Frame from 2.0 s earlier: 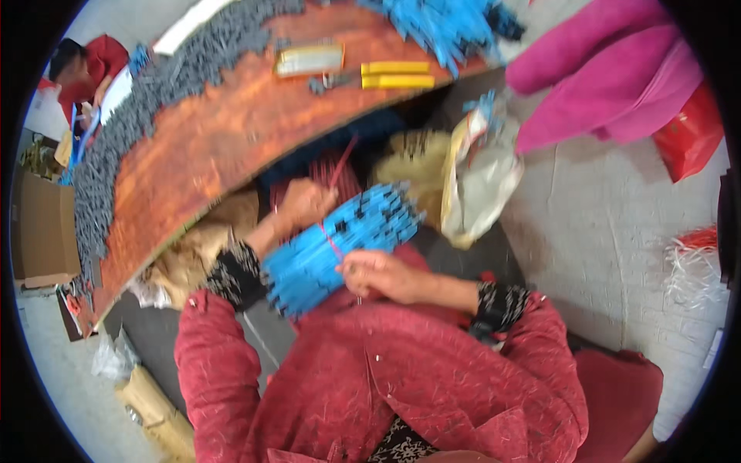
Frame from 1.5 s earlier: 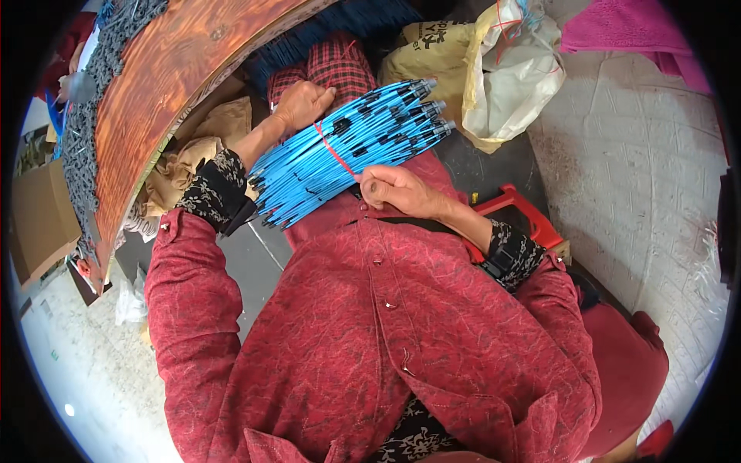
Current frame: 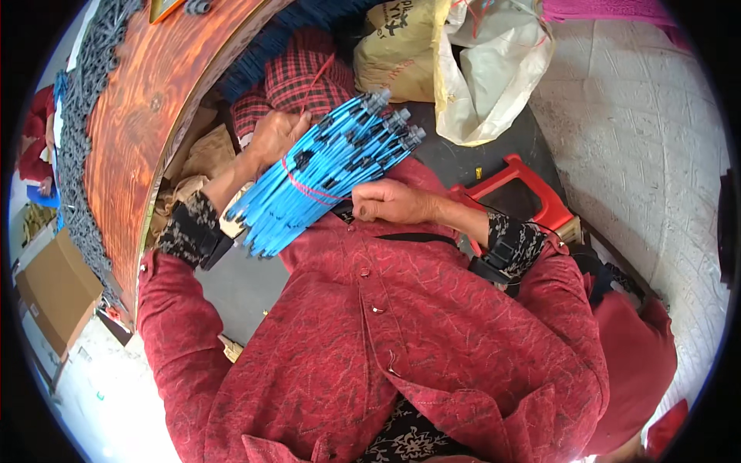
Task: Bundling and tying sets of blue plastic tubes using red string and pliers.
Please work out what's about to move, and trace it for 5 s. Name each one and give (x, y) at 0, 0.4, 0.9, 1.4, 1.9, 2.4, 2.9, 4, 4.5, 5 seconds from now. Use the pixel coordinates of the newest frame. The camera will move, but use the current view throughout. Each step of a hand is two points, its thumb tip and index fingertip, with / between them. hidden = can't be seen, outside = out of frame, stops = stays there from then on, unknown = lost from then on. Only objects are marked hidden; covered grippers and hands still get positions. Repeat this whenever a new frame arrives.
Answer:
bundle of blue plastic tubes: (322, 171) (319, 178) (256, 178) (244, 184) (253, 188) (284, 206) (320, 230) (324, 189) (300, 159) (311, 163)
red string: (308, 190) (295, 208) (247, 228) (252, 231) (261, 239) (265, 157) (260, 251) (275, 236) (275, 133) (309, 159)
left hand: (311, 114)/(294, 136) (308, 163)/(313, 167) (248, 156)/(258, 144) (242, 163)/(251, 151) (243, 170)/(251, 159) (262, 199)/(272, 191) (288, 185)/(300, 198) (270, 157)/(278, 169) (280, 129)/(278, 145) (269, 116)/(292, 123)
right hand: (353, 214)/(361, 219) (343, 234)/(355, 225) (282, 237)/(293, 230) (284, 221)/(302, 219) (315, 178)/(334, 196) (328, 202)/(328, 213) (368, 199)/(361, 199) (273, 166)/(287, 161) (270, 132)/(283, 119) (275, 113)/(296, 115)

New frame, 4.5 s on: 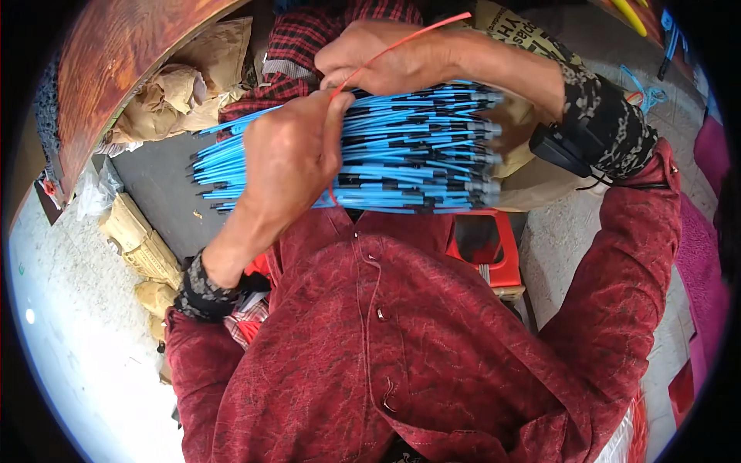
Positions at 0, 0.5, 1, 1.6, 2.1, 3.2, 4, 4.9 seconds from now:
bundle of blue plastic tubes: (353, 153) (348, 141) (336, 150) (333, 151) (334, 146) (333, 146) (326, 149) (327, 99)
red string: (338, 98) (348, 134) (340, 143) (338, 141) (338, 150) (347, 146) (334, 156) (328, 120)
left hand: (351, 104)/(334, 118) (337, 64)/(355, 85) (324, 79)/(331, 90) (346, 80)/(352, 98) (331, 61)/(336, 85) (340, 186)/(327, 90) (350, 182)/(323, 96) (351, 118)/(324, 52)
right hand: (331, 92)/(353, 81) (338, 56)/(356, 68) (351, 61)/(360, 82) (347, 40)/(345, 66) (315, 123)/(337, 91) (335, 78)/(323, 78) (318, 120)/(314, 114) (344, 88)/(339, 82)

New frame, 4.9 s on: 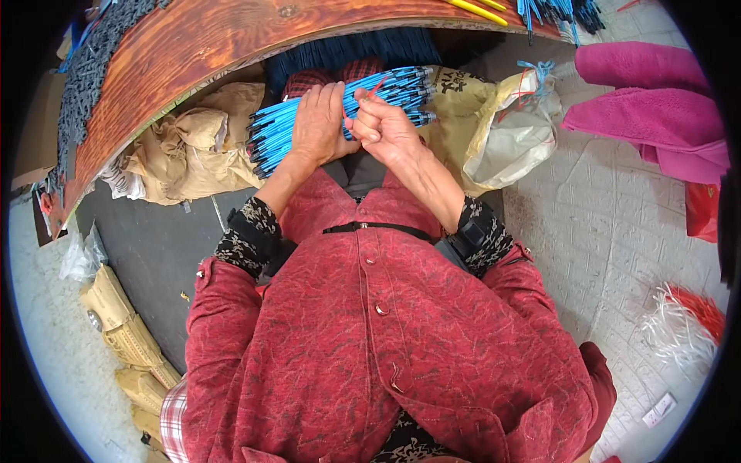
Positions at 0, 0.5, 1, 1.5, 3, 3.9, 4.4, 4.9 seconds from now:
left hand: (356, 136)/(344, 83) (354, 129)/(341, 77) (356, 126)/(343, 75) (358, 125)/(344, 75) (358, 127)/(345, 77) (350, 131)/(342, 82) (351, 148)/(344, 79) (344, 154)/(339, 103)
right hand: (361, 97)/(357, 94) (380, 62)/(367, 62) (380, 135)/(391, 117) (374, 143)/(364, 147) (357, 91)/(360, 98) (359, 86)/(359, 104) (357, 69)/(361, 81) (346, 65)/(351, 79)

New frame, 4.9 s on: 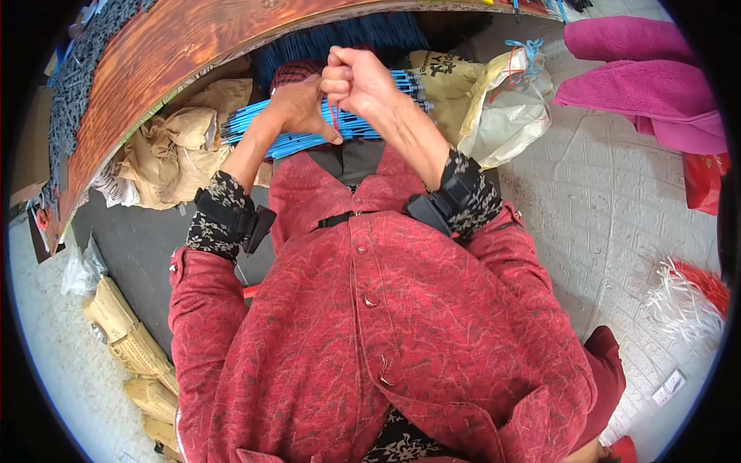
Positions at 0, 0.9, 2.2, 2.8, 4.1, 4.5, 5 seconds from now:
red string: (335, 113) hidden (335, 101) (342, 106) (351, 106) stops
right hand: (331, 48)/(337, 61) (326, 67)/(328, 79) (380, 77)/(377, 72) (347, 87)/(351, 68) (351, 88)/(357, 86) (344, 101)/(354, 94) (349, 96)/(357, 87)

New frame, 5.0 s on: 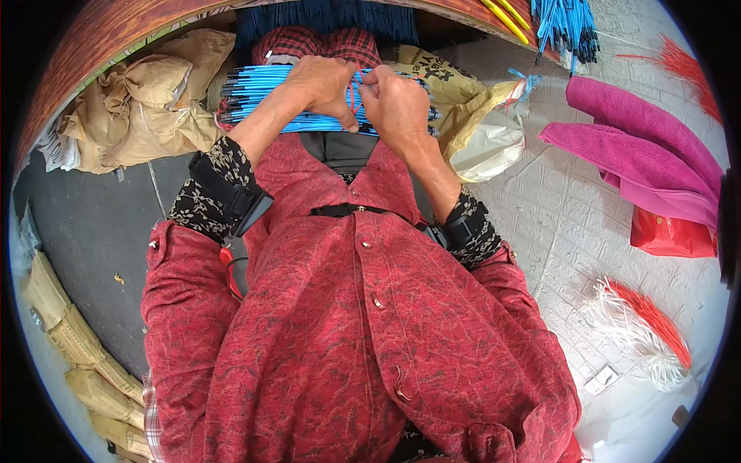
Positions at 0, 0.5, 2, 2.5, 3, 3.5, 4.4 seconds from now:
bundle of blue plastic tubes: (328, 100) (327, 101) (334, 99) (333, 97) (332, 98) (336, 95) (344, 95)
red string: (353, 95) (354, 99) (341, 101) (342, 104) (338, 93) (340, 92) (341, 103)
left hand: (348, 126)/(346, 76) (348, 128)/(349, 75) (344, 82)/(348, 76) (343, 86)/(344, 77) (319, 52)/(319, 17) (325, 77)/(321, 44) (356, 71)/(364, 70)
right hand: (362, 89)/(373, 82) (372, 94)/(377, 96) (354, 85)/(358, 91) (354, 84)/(358, 89) (351, 81)/(351, 88) (353, 81)/(353, 87) (352, 81)/(360, 85)

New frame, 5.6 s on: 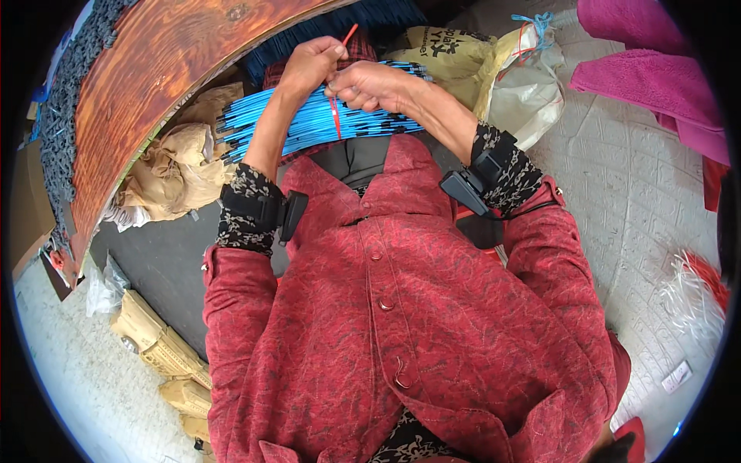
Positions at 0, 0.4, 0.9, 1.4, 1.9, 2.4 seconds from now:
bundle of blue plastic tubes: (324, 112) (324, 115) (325, 112) (326, 108) (328, 97) (340, 96)
red string: (335, 109) (333, 109) (334, 111) (332, 112) (305, 71) (314, 91)
left hand: (343, 47)/(347, 56) (333, 51)/(339, 59) (328, 45)/(334, 51) (323, 52)/(324, 59) (319, 48)/(315, 55) (333, 35)/(337, 39)
right hand: (325, 90)/(338, 92) (344, 94)/(349, 101) (321, 81)/(315, 86) (301, 69)/(302, 74) (287, 102)/(291, 97) (295, 135)/(303, 130)

